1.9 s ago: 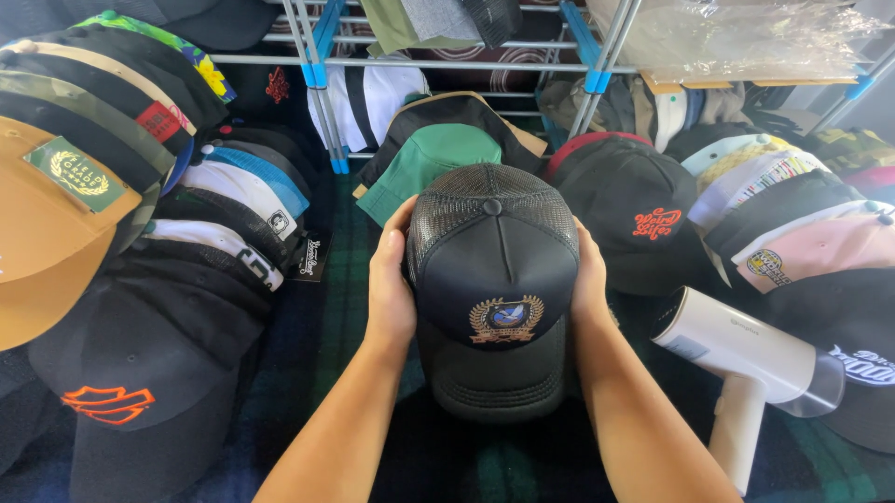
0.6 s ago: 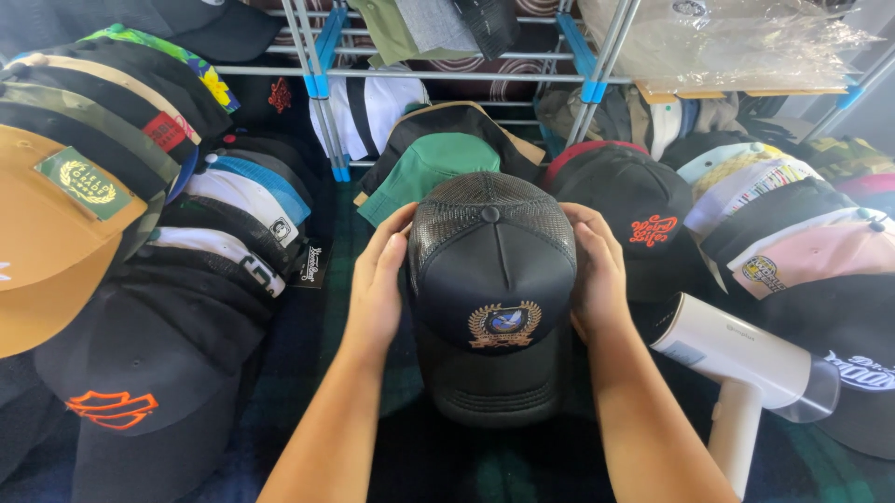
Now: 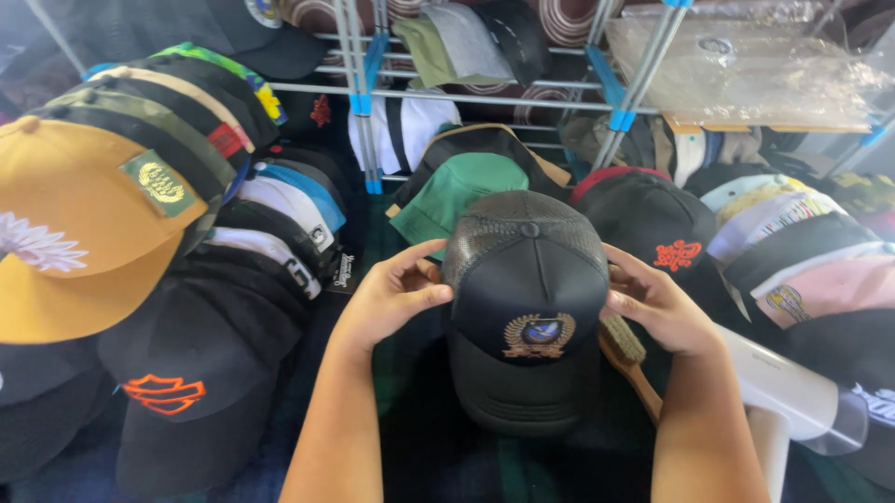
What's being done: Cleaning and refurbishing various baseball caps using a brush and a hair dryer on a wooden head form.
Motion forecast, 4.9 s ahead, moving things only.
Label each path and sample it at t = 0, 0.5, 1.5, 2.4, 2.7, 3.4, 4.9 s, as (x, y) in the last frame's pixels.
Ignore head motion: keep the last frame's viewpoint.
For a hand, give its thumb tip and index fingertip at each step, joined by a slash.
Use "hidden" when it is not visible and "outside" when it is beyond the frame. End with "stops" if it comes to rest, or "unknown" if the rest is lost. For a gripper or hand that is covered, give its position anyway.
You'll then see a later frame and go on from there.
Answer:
black mesh trucker cap with gold wreath emblem: (529, 307) (534, 306) (521, 287) (520, 329) (526, 328) (529, 319) (526, 307)
left hand: (454, 296)/(444, 245) (448, 301)/(438, 248) (462, 277)/(450, 222) (441, 295)/(432, 300) (456, 288)/(453, 281) (514, 289)/(522, 247) (466, 223)/(480, 227)
right hand: (609, 296)/(594, 245) (606, 291)/(590, 262) (603, 273)/(602, 243) (605, 278)/(603, 292) (607, 263)/(603, 282) (611, 264)/(612, 259) (610, 222)/(580, 217)

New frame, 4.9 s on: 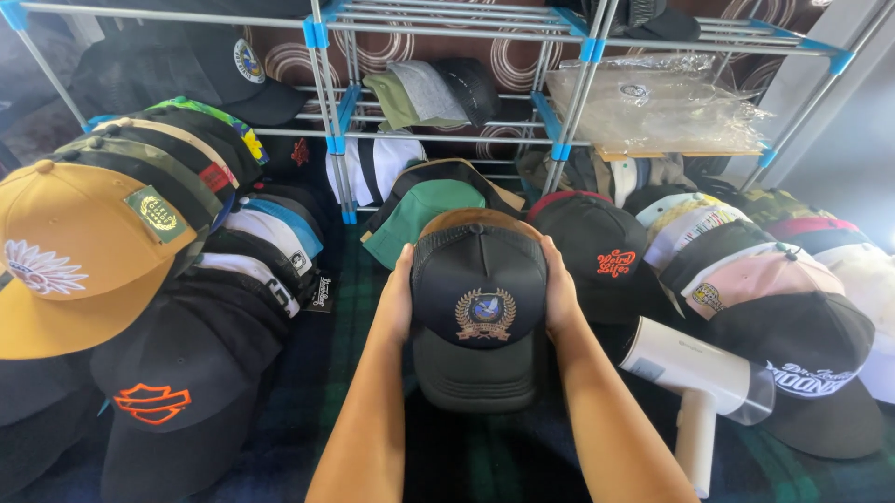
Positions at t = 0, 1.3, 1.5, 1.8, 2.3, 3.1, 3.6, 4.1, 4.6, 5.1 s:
black mesh trucker cap with gold wreath emblem: (478, 310) (477, 316) (479, 320) (479, 320) (483, 322) (487, 318) (483, 320) (486, 318) (480, 316) (482, 330)
left hand: (418, 236)/(434, 243) (415, 261)/(434, 230) (408, 256)/(422, 224) (420, 241)/(433, 243) (419, 239)/(435, 245) (485, 294)/(486, 263) (486, 273)/(485, 249) (468, 255)/(479, 241) (415, 234)/(437, 234) (413, 251)/(438, 234)
right hand: (546, 235)/(524, 233) (509, 274)/(494, 249) (530, 261)/(511, 237) (543, 238)/(515, 227) (549, 238)/(526, 244) (562, 249)/(549, 242) (498, 265)/(485, 240) (522, 253)/(501, 237) (541, 236)/(526, 249) (546, 250)/(528, 258)

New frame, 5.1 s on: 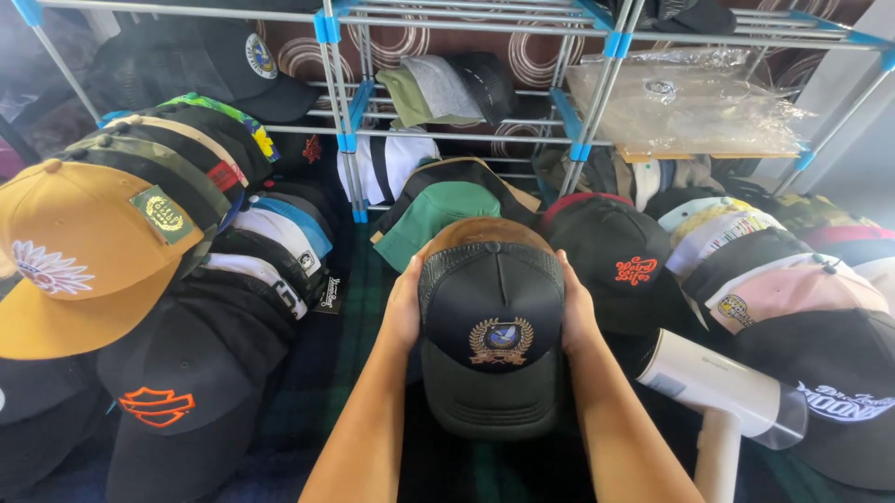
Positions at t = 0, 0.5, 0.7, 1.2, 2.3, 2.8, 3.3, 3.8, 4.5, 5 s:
black mesh trucker cap with gold wreath emblem: (492, 335) (493, 334) (495, 333) (496, 333) (491, 333) (495, 337) (491, 334) (494, 339) (528, 318) (502, 280)
left hand: (422, 253)/(448, 236) (426, 256)/(450, 237) (425, 256)/(448, 238) (421, 258)/(442, 237) (449, 269)/(462, 247) (481, 284)/(489, 258) (415, 260)/(436, 242) (412, 259)/(438, 250) (458, 300)/(472, 279) (411, 276)/(431, 245)
right hand: (560, 253)/(542, 261) (558, 250)/(538, 257) (561, 250)/(539, 258) (562, 254)/(539, 257) (579, 272)/(561, 254) (534, 284)/(513, 258) (570, 261)/(549, 252) (575, 258)/(559, 290) (666, 271)/(616, 263) (608, 271)/(565, 250)

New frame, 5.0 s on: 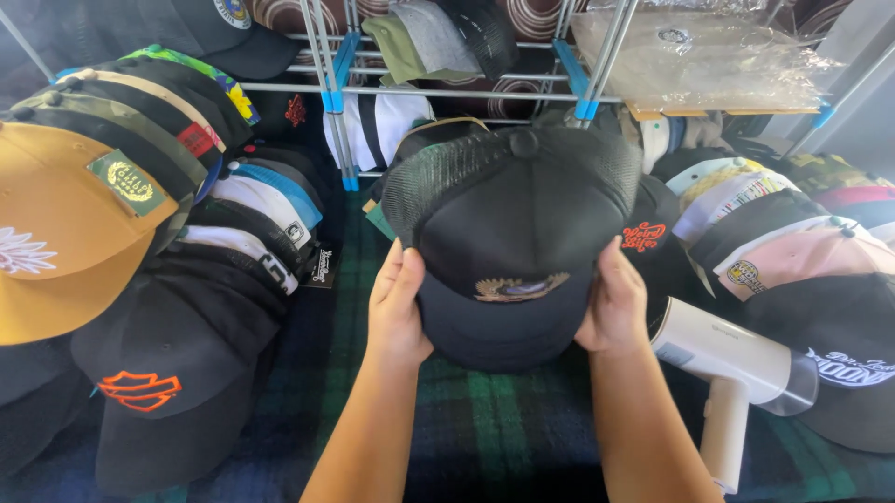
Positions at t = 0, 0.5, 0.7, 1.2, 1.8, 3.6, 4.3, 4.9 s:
black mesh trucker cap with gold wreath emblem: (508, 251) (530, 279) (520, 274) (508, 269) (514, 267) hidden hidden hidden
left hand: (409, 249)/(430, 215) (429, 274)/(463, 263) (414, 260)/(461, 250) (389, 251)/(443, 232) (392, 254)/(444, 240) outside outside outside
right hand: (622, 240)/(575, 217) (613, 256)/(568, 247) (620, 261)/(567, 248) (619, 266)/(542, 243) (595, 294)/(558, 273) outside outside unknown

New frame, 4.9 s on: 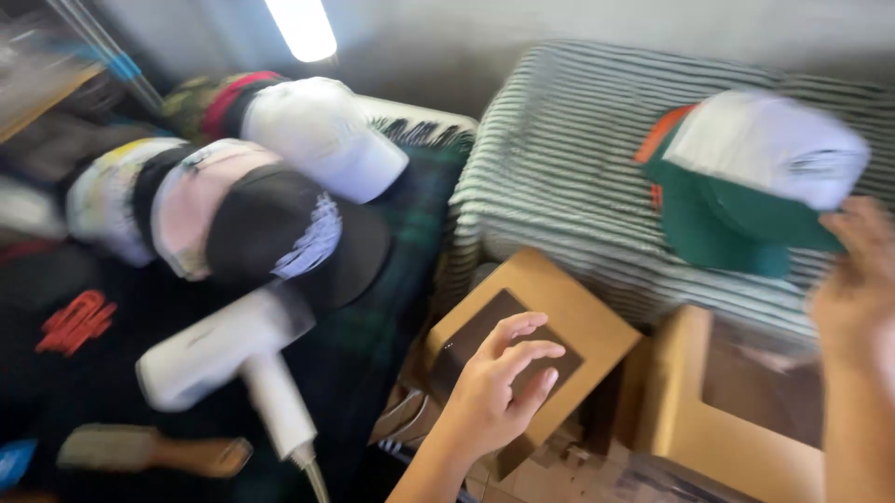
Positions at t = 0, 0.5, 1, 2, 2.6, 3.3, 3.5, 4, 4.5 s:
white and green Eagles cap: (762, 170) outside outside outside outside outside outside outside outside
left hand: (547, 373)/(559, 355) outside outside outside outside outside outside outside outside
right hand: (821, 258)/(794, 221) outside/(338, 479) outside outside outside outside outside outside outside

